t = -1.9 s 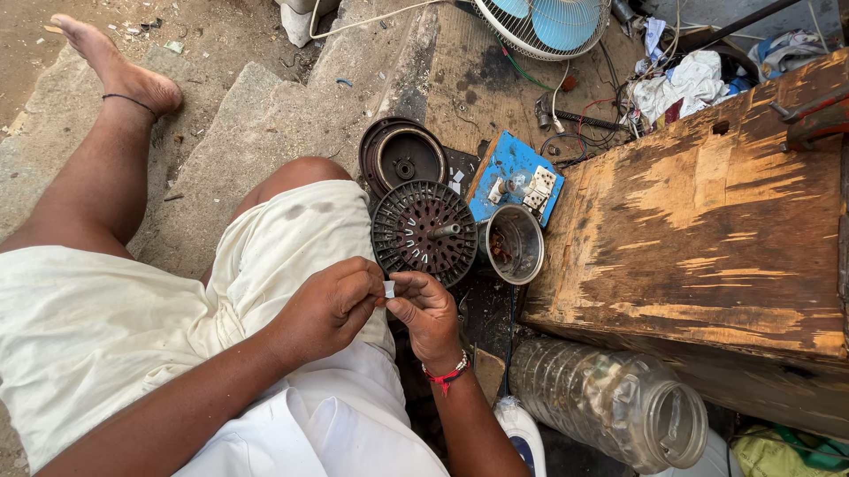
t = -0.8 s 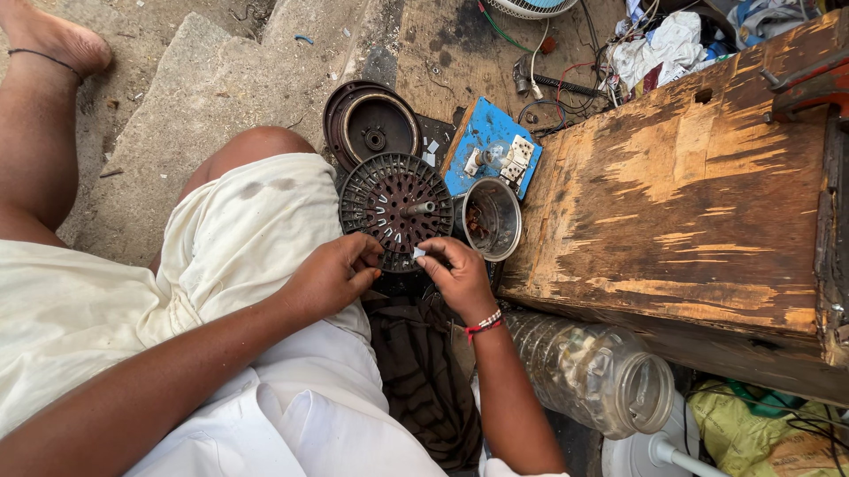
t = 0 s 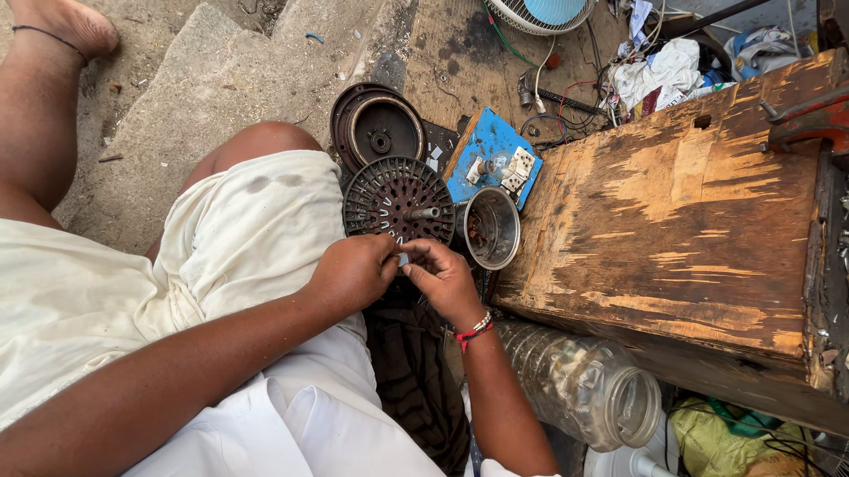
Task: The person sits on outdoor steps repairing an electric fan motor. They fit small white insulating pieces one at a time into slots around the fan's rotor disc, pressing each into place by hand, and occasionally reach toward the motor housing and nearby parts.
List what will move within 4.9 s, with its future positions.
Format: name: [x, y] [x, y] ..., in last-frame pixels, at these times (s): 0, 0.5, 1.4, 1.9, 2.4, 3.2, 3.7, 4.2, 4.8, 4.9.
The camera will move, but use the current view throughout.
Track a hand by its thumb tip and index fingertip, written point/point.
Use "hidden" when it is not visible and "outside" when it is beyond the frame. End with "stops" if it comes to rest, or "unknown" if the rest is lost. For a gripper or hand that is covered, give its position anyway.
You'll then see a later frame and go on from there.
small white insulating piece: [403, 260] [397, 263] [413, 257] [413, 242] [406, 240] [408, 241] [406, 241] hidden hidden hidden
left hand: [391, 260]/[385, 257] [386, 278]/[383, 271] [383, 263]/[387, 252] [374, 252]/[378, 240] [364, 249]/[368, 234] [362, 250]/[366, 234] [361, 250]/[365, 233] [364, 252]/[367, 236] [383, 262]/[390, 245] [384, 265]/[392, 243]
right hand: [405, 267]/[400, 251] [401, 262]/[398, 260] [420, 258]/[419, 253] [417, 242]/[419, 236] [411, 239]/[414, 231] [406, 240]/[411, 236] [404, 240]/[412, 233] [396, 252]/[407, 233] [410, 264]/[425, 240] [410, 268]/[421, 245]

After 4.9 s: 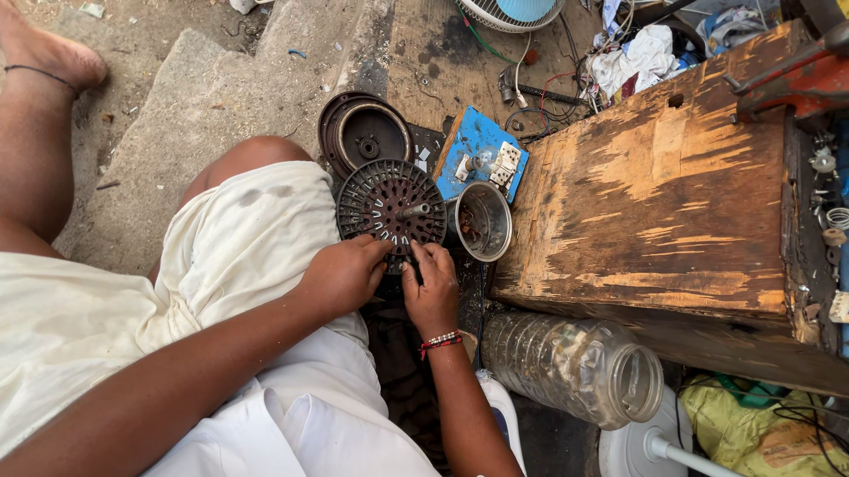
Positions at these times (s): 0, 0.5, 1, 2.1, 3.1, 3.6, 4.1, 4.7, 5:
left hand: [380, 263]/[386, 241] [378, 265]/[405, 231] [382, 287]/[400, 233] [379, 264]/[403, 228] [370, 268]/[399, 227] [372, 254]/[391, 220] [367, 237]/[381, 215] [352, 210]/[361, 193] [351, 205]/[360, 187]
right hand: [405, 264]/[414, 241] [408, 259]/[413, 237] [420, 258]/[417, 230] [415, 240]/[420, 233] [420, 241]/[420, 231] [409, 253]/[408, 233] [479, 173]/[478, 163] [427, 143]/[429, 139] [429, 141]/[428, 139]

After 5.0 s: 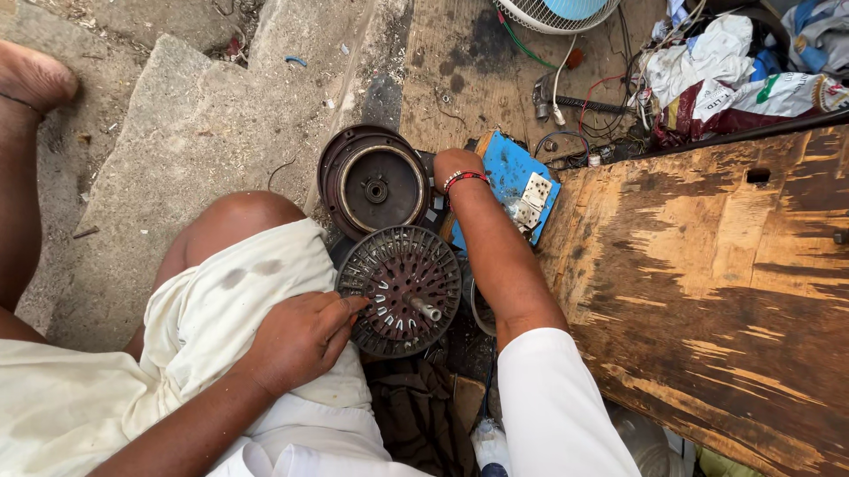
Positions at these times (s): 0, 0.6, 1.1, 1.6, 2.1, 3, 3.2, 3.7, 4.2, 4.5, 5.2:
small white insulating piece: hidden [473, 175] [382, 431] [356, 435] [346, 415] [354, 408] [355, 402] [351, 406] [348, 414] [344, 408] [353, 409]
left hand: [350, 322]/[360, 301] [359, 311]/[362, 304] [368, 410]/[369, 412] [341, 437]/[334, 425] [343, 418]/[344, 412] [346, 410]/[344, 404] [346, 408]/[348, 403] [342, 409]/[344, 403] [339, 420]/[336, 427] [329, 405]/[334, 402] [344, 431]/[345, 410]
right hand: [447, 178]/[446, 173] [466, 192]/[495, 190] [382, 471]/[387, 472] [367, 433]/[360, 422] [362, 413]/[358, 406] [362, 405]/[364, 401] [369, 406]/[366, 397] [365, 410]/[359, 398] [358, 400]/[360, 397] [360, 410]/[359, 401] [364, 413]/[363, 392]

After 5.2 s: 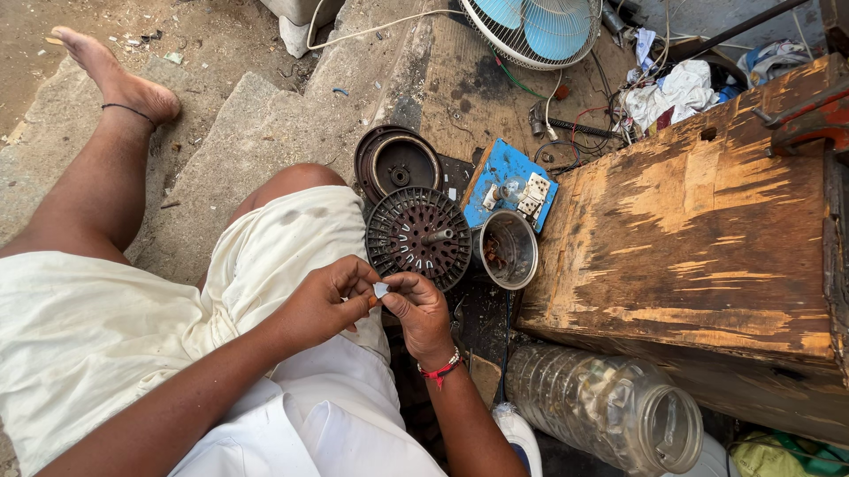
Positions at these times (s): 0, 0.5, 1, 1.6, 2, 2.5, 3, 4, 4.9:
round slotted metal motor disc with shaft: [418, 238] [418, 238] [418, 238] [418, 238] [418, 238] [415, 239] [413, 240] [398, 238] [398, 238]
small white insulating piece: [379, 289] [384, 291] [387, 298] [397, 305] [408, 288] [464, 204] [430, 188] [388, 215] [384, 230]
left hand: [372, 298]/[373, 286] [376, 300]/[380, 288] [382, 306]/[381, 301] [394, 309]/[393, 305] [400, 290]/[398, 282] [397, 238]/[388, 201] [399, 252]/[389, 232] [390, 230]/[394, 217] [383, 237]/[387, 224]
right hand: [388, 296]/[388, 282] [391, 302]/[393, 285] [395, 304]/[394, 294] [404, 309]/[402, 302] [415, 293]/[414, 286] [468, 206]/[472, 203] [435, 197]/[440, 189] [385, 218]/[388, 209] [383, 236]/[388, 224]

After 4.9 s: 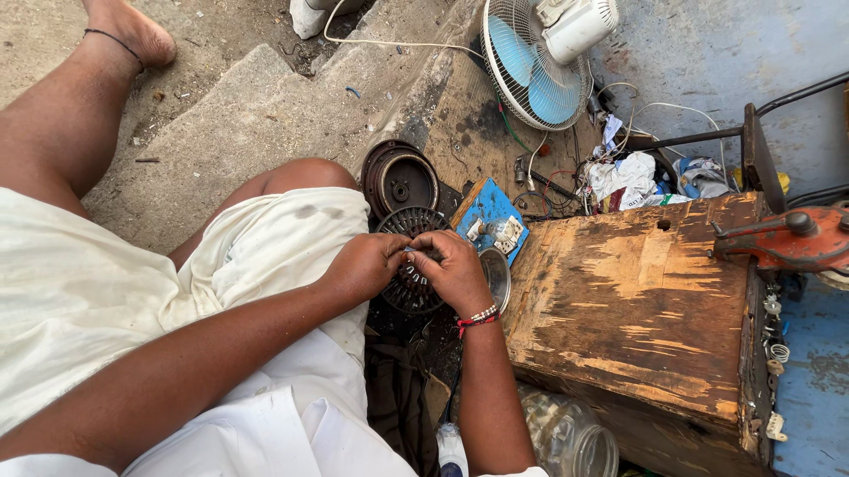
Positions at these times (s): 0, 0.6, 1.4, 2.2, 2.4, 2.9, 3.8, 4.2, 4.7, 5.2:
left hand: [405, 255]/[409, 243] [388, 246]/[395, 223] [393, 255]/[394, 246] [399, 247]/[401, 244] [399, 249]/[401, 244] [397, 240]/[399, 239] [398, 242]/[403, 241] [398, 247]/[410, 243] [393, 246]/[401, 245] [391, 253]/[401, 252]
right hand: [410, 256]/[416, 245] [413, 249]/[415, 242] [408, 251]/[412, 244] [423, 244]/[421, 240] [424, 245]/[422, 241] [422, 245]/[419, 243] [418, 245]/[416, 244] stops

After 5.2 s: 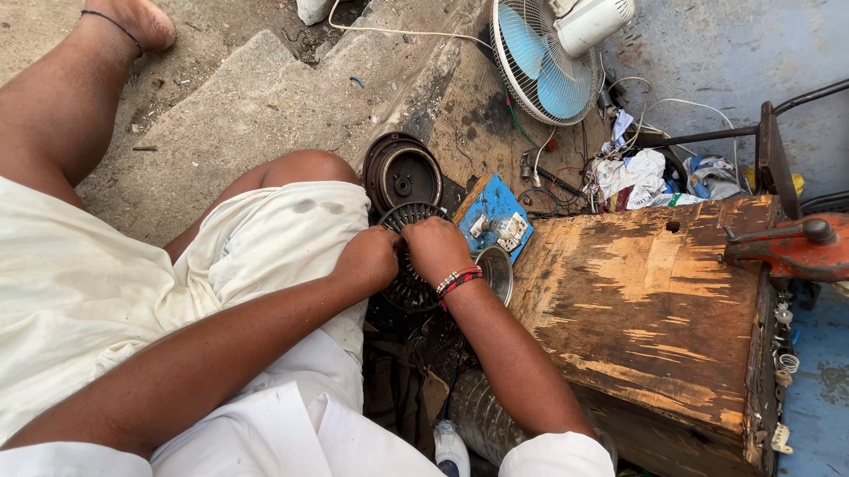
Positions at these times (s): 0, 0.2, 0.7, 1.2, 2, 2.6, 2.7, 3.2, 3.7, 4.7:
round slotted metal motor disc with shaft: [414, 257] [415, 257] [422, 253] [429, 245] [433, 244] stops
left hand: [391, 251]/[401, 249] [394, 250]/[404, 245] [394, 265]/[407, 249] [390, 269]/[407, 247] [394, 268]/[414, 237] [392, 273]/[410, 242] [395, 272]/[414, 240] [400, 262]/[418, 240] [403, 256]/[426, 244] [388, 268]/[416, 244]
right hand: [415, 244]/[410, 244] [424, 246]/[425, 226] [406, 281]/[428, 249] [411, 271]/[422, 238] [412, 271]/[432, 233] [409, 273]/[422, 243] [408, 274]/[421, 241] [421, 266]/[428, 242] stops

